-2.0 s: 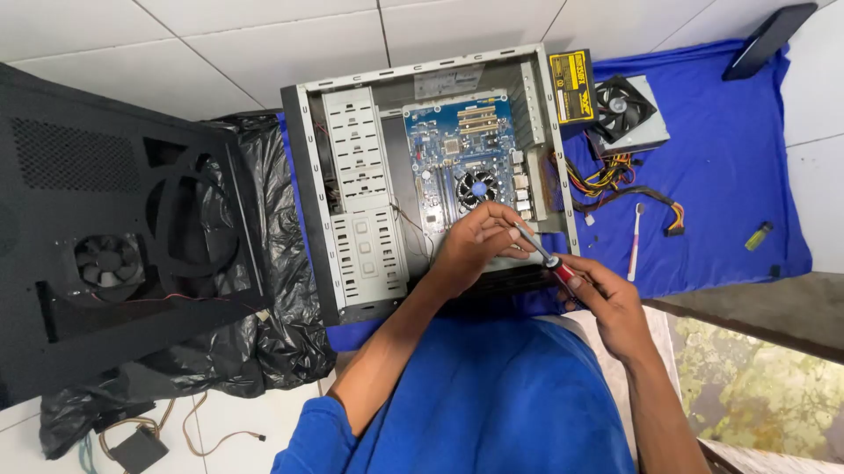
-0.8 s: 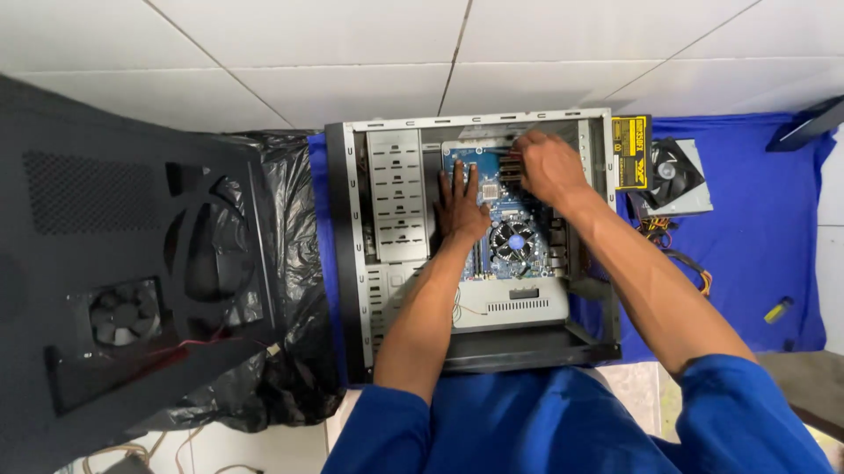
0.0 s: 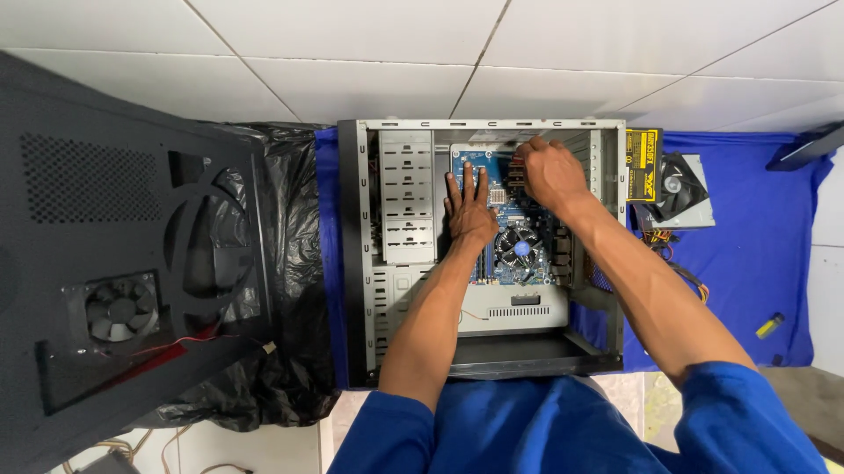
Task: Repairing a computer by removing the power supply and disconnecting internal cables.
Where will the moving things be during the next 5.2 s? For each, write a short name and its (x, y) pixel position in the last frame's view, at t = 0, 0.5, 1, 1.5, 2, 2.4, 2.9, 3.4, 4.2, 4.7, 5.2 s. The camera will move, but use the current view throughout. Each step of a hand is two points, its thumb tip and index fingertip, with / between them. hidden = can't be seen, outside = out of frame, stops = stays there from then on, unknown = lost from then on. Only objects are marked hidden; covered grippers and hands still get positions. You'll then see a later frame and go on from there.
red-handled screwdriver: (520, 154) (513, 147) (501, 149) (496, 143) (505, 141) (498, 138) (501, 134) (491, 132) (503, 147) (512, 158) (496, 152)
left hand: (494, 208)/(482, 168) (494, 207)/(482, 168) (494, 205)/(481, 167) (493, 204)/(480, 166) (493, 203)/(480, 164) (495, 160)/(491, 135) (500, 154)/(504, 135) (479, 149)/(500, 130) (465, 200)/(451, 180) (468, 205)/(458, 186) (468, 205)/(458, 185)
right hand: (534, 176)/(526, 158) (528, 167)/(513, 152) (499, 160)/(511, 149) (502, 142)/(504, 136) (512, 149)/(513, 139) (504, 137)/(511, 131) (518, 134)/(514, 131) (507, 128)/(511, 127) (519, 148)/(514, 138) (514, 168)/(532, 144) (516, 152)/(513, 143)

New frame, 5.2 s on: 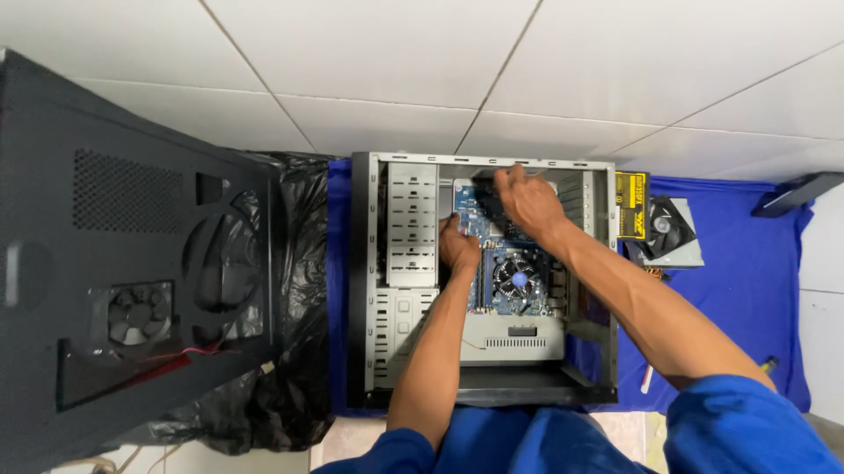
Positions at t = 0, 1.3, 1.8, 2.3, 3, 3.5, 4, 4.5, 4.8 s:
red-handled screwdriver: (494, 186) (502, 185) (515, 188) (613, 307) (666, 360) (645, 387) (638, 379) (636, 372) (642, 392)
left hand: (468, 235)/(459, 216) (470, 237)/(459, 214) (472, 234)/(457, 213) (466, 239)/(450, 220) (461, 288)/(447, 282) (462, 301)/(455, 288) (463, 307)/(455, 296) (474, 329)/(461, 306) (507, 340)/(481, 313)
right hand: (513, 185)/(510, 178) (515, 185)/(516, 182) (530, 189)/(533, 185) (613, 322)/(629, 313) (663, 365)/(659, 362) (630, 404)/(635, 396) (634, 389)/(639, 376) (630, 363)/(647, 350) (659, 242)/(704, 220)

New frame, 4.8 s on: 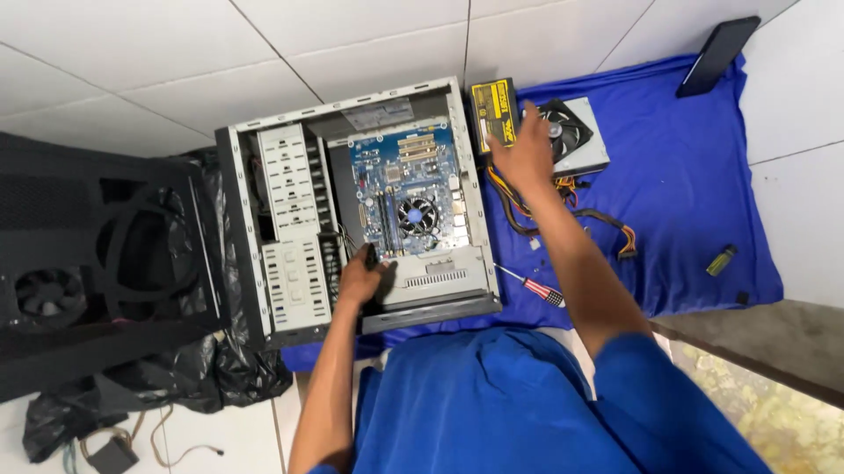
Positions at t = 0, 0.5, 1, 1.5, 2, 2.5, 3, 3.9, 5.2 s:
black power supply with yellow label: (494, 115) (497, 115) (634, 90) (571, 193) (603, 255) (611, 285) outside (360, 258) (414, 276)
multicolored power cable bundle: (521, 204) (521, 204) (534, 202) (509, 260) (522, 276) (533, 290) (568, 204) (207, 357) (345, 329)
left hand: (387, 265)/(369, 248) (361, 278)/(346, 255) (409, 270)/(400, 222) (539, 287)/(547, 265) (574, 262)/(574, 263) (611, 259)/(614, 261) (596, 348)/(610, 305) (160, 289)/(175, 290) (371, 301)/(362, 296)
right hand: (490, 136)/(527, 103) (476, 145)/(520, 113) (660, 154)/(739, 75) (717, 388)/(812, 136) (602, 399)/outside (626, 390)/(745, 338) (830, 300)/(809, 265) (373, 315)/(371, 204) (412, 307)/(396, 253)

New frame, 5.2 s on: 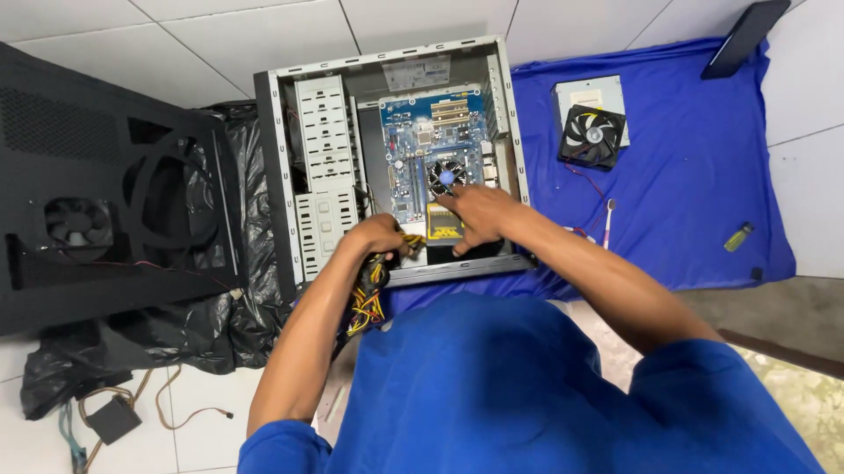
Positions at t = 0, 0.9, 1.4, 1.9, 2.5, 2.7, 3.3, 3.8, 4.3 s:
black power supply with yellow label: (458, 226) (483, 242) (493, 243) stops
multicolored power cable bundle: (372, 290) (400, 284) (373, 270) (386, 253) (403, 257) (399, 255) (412, 253) (392, 239) (386, 241)
left hand: (408, 255)/(396, 252) (431, 262)/(436, 247) (315, 253)/(280, 240) (355, 227)/(336, 195) (390, 180)/(393, 174) (392, 189)/(387, 185) (391, 180)/(388, 182) (447, 238)/(443, 227) (432, 251)/(426, 244)
right hand: (457, 254)/(441, 203) (478, 229)/(471, 216) (394, 281)/(375, 242) (385, 264)/(386, 250) (423, 264)/(415, 250) (426, 258)/(422, 251) (442, 256)/(423, 244) (400, 176)/(393, 169) (371, 206)/(373, 201)

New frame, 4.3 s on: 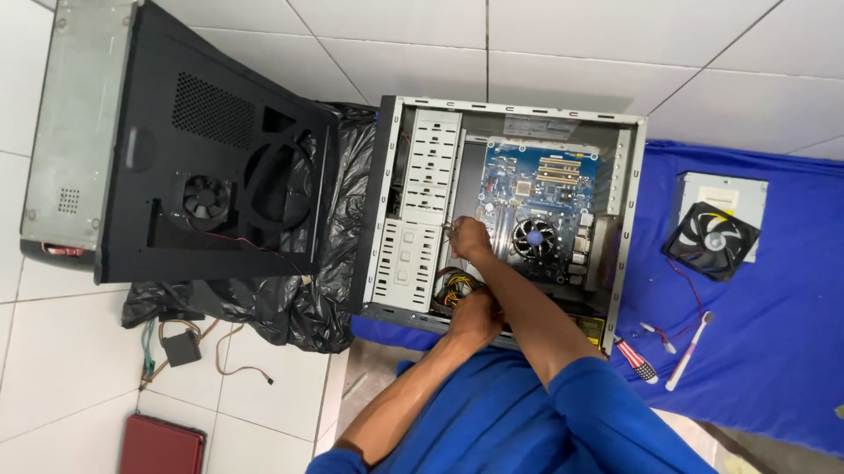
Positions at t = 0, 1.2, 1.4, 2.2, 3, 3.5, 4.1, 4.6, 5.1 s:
multicolored power cable bundle: (456, 288) (463, 299) (464, 298) (464, 312) (470, 296) (504, 296) (518, 292) (510, 295) (523, 291)
thin internal case wires: (448, 229) (457, 233) (465, 223) (459, 239) (459, 241) (476, 212) (462, 227) (462, 216) (466, 232)
left hand: (499, 316)/(495, 304) (533, 354)/(533, 340) (531, 359)/(534, 345) (553, 391)/(560, 378) (604, 432)/(622, 427) (501, 283)/(492, 269) (505, 300)/(487, 278) (542, 315)/(521, 287) (551, 311)/(528, 291)
right hand: (449, 236)/(452, 230) (452, 243)/(452, 242) (473, 228)/(473, 222) (456, 256)/(462, 252) (467, 246)/(464, 249) (489, 218)/(491, 218) (455, 273)/(456, 259) (454, 240)/(459, 237) (456, 288)/(457, 278)

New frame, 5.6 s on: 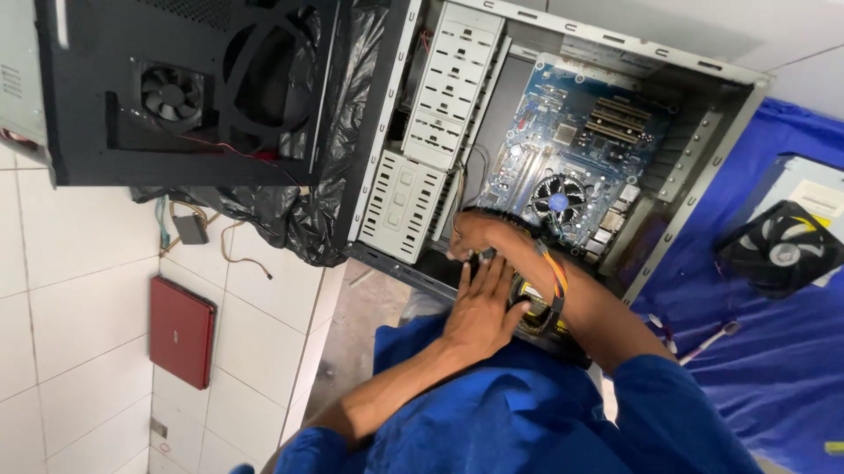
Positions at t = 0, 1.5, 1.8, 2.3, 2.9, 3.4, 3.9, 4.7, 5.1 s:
multicolored power cable bundle: (527, 292) (499, 254) (499, 254) (499, 254) (457, 264) (468, 257) (461, 247) stops
thin internal case wires: (471, 179) (468, 184) (469, 188) (490, 159) (496, 142) (546, 154) (543, 232) (542, 177) (531, 148)
left hand: (525, 304)/(509, 265) (503, 332)/(504, 305) (500, 332)/(503, 305) (506, 332)/(504, 302) (554, 293)/(538, 254) (450, 250)/(430, 246) (531, 247)/(550, 223) (506, 166)/(518, 166) (498, 138)/(504, 130)
right hand: (451, 259)/(458, 255) (453, 228)/(459, 241) (452, 249)/(459, 256) (480, 185)/(472, 198) (497, 156)/(497, 129) (587, 152)/(610, 127) (549, 239)/(538, 220) (582, 214)/(576, 200) (559, 174)/(564, 166)

